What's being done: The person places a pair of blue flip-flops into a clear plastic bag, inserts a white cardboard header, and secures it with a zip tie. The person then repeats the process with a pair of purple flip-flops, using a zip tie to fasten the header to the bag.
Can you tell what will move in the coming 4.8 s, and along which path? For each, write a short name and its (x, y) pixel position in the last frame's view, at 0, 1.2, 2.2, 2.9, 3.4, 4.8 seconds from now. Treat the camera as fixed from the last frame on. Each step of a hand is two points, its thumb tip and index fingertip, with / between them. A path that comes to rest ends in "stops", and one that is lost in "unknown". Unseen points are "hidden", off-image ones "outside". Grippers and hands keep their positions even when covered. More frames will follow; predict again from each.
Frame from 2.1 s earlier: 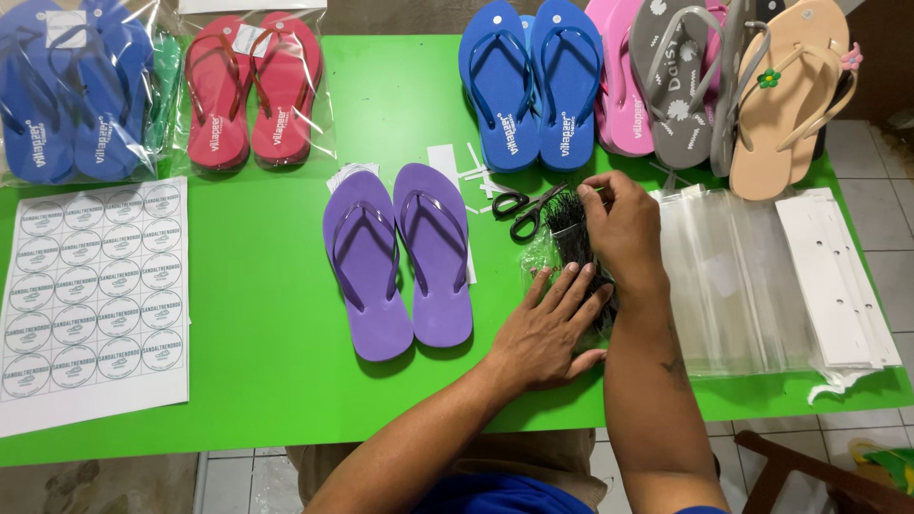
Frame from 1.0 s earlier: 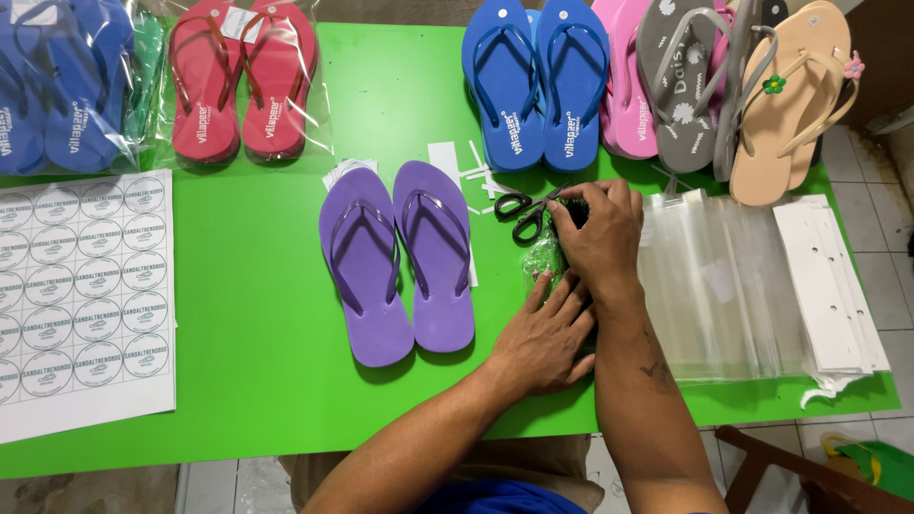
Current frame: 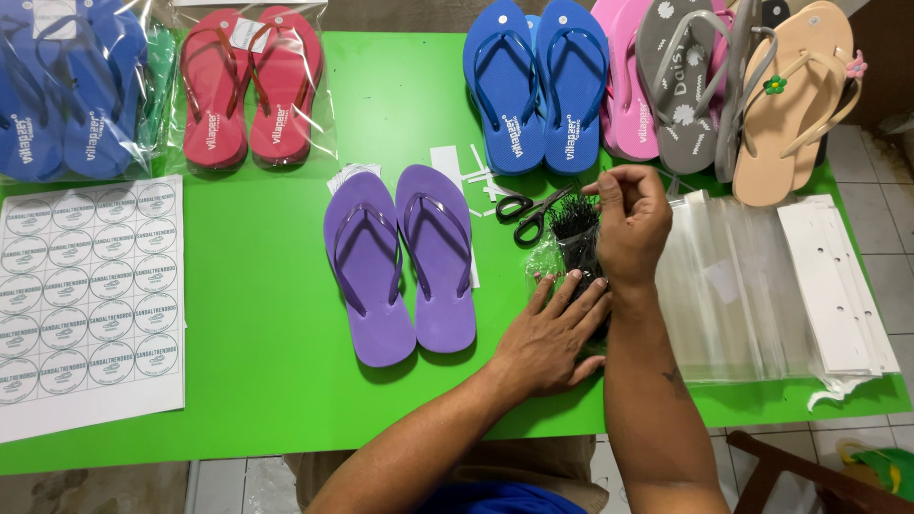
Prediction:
purple flip-flop: (368, 268) (368, 268) (368, 268) (355, 286) (353, 285) (341, 279)
thin black zip tie: (594, 190) (483, 252) (476, 239) (474, 232) (467, 238) (397, 241)
left hand: (604, 360)/(604, 293) (486, 281)/(480, 275) (386, 244)/(381, 231) (377, 263)/(369, 239) (383, 261)/(373, 239) (389, 242)/(383, 234)
right hand: (604, 173)/(606, 177) (500, 225)/(500, 224) (498, 227)/(497, 225) (502, 223)/(503, 223) (482, 230)/(481, 230) (407, 247)/(411, 243)

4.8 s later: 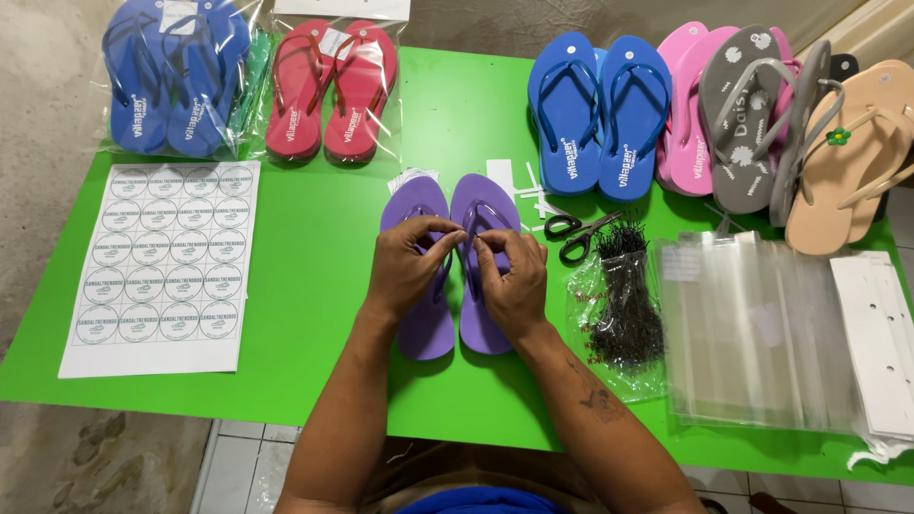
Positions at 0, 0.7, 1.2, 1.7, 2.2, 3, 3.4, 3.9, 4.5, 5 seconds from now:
purple flip-flop: (420, 266) (426, 256) (431, 255) stops
left hand: (461, 238)/(456, 230) (451, 230)/(454, 222) (457, 231)/(454, 225) (457, 234)/(461, 224) (455, 235)/(450, 222) (464, 241)/(459, 225) (465, 244)/(465, 229) (469, 242)/(465, 221) (447, 227)/(451, 208) (453, 234)/(454, 216)

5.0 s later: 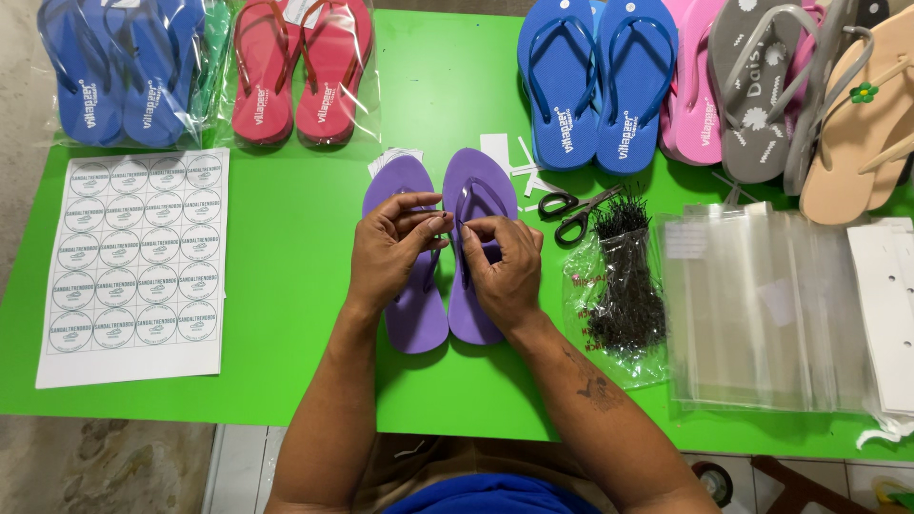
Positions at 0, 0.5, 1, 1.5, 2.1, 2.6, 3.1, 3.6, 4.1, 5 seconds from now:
left hand: (438, 220)/(438, 200) (442, 220)/(438, 206) (446, 224)/(444, 211) (451, 229)/(453, 219) stops

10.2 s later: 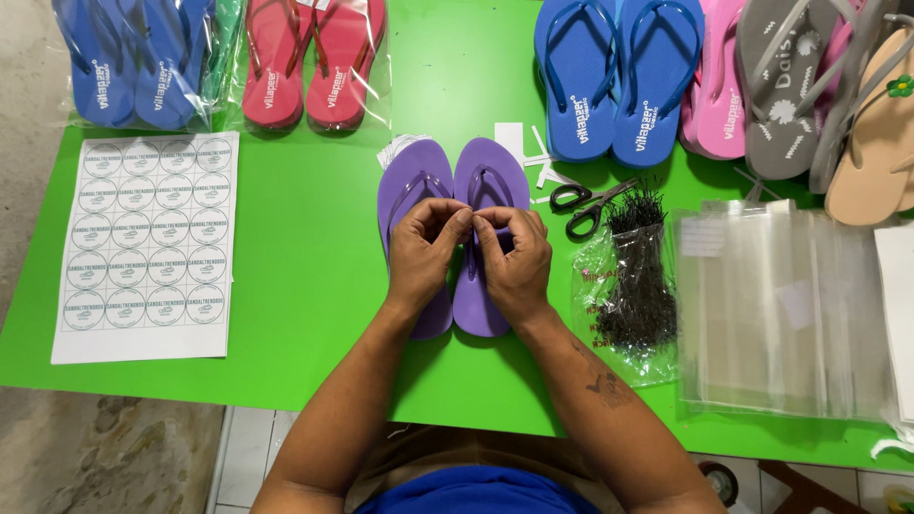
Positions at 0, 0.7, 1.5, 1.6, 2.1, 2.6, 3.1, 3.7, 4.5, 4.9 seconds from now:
purple flip-flop: (418, 237) (419, 234) (419, 237) (419, 240) (418, 224) (418, 217) (416, 215) (423, 216) stops
purple flip-flop: (488, 237) (491, 234) (490, 237) (490, 239) (487, 221) (488, 215) (489, 219) (493, 218) (495, 213) (495, 210)
left hand: (465, 214)/(468, 210) (472, 219)/(469, 219) (410, 208)/(387, 202) (406, 209)/(388, 210) (399, 196)/(384, 200) (464, 219)/(453, 190) (480, 229)/(456, 180) (455, 211)/(448, 172) (479, 226)/(452, 169) (479, 225)/(455, 172)
right hand: (476, 219)/(481, 219) (480, 216)/(485, 217) (506, 217)/(531, 210) (512, 215)/(529, 213) (513, 204)/(527, 199) (497, 219)/(524, 192) (514, 215)/(525, 187) (520, 210)/(525, 177) (487, 224)/(490, 212) (485, 227)/(488, 213)

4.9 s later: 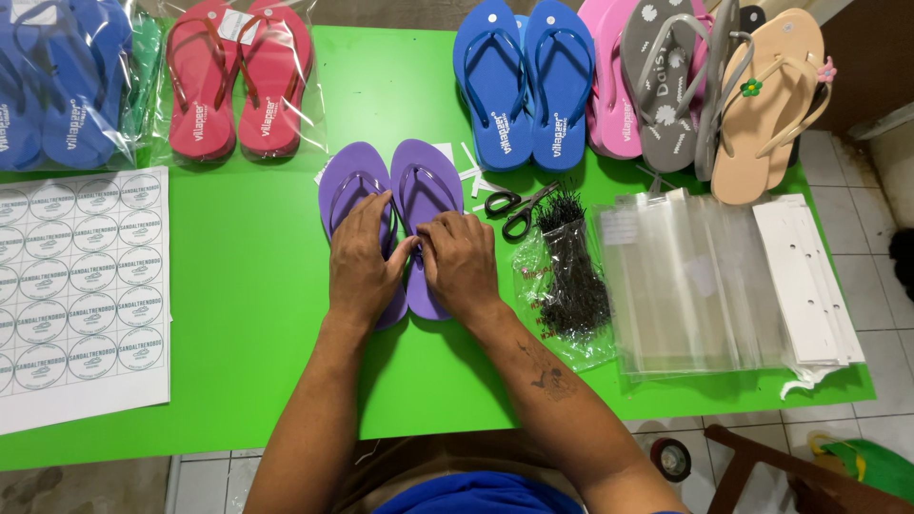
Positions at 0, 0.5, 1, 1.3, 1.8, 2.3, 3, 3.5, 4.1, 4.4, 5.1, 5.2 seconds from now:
clear plastic bag with white header: (718, 283) (718, 283) (718, 283) (718, 283) (702, 276) (708, 278) (681, 277) (541, 281) (623, 264) (739, 249) (288, 280) (262, 292)
left hand: (414, 241)/(385, 193) (413, 241)/(384, 192) (412, 233)/(385, 190) (413, 231)/(391, 191) (415, 233)/(393, 192) (418, 235)/(396, 193) (431, 236)/(422, 210) (436, 241)/(448, 230) (526, 247)/(558, 219) (637, 283)/(744, 218) (133, 190)/(115, 209) (83, 190)/(26, 185)
right hand: (421, 242)/(422, 228) (445, 261)/(454, 236) (751, 259)/(781, 253) (621, 261)/(658, 239) (615, 239)/(618, 239) (626, 239)/(628, 241) (673, 205)/(686, 226) (426, 301)/(429, 284) (643, 212)/(650, 191) (721, 214)/(714, 207) (435, 273)/(427, 293) (396, 280)/(387, 295)

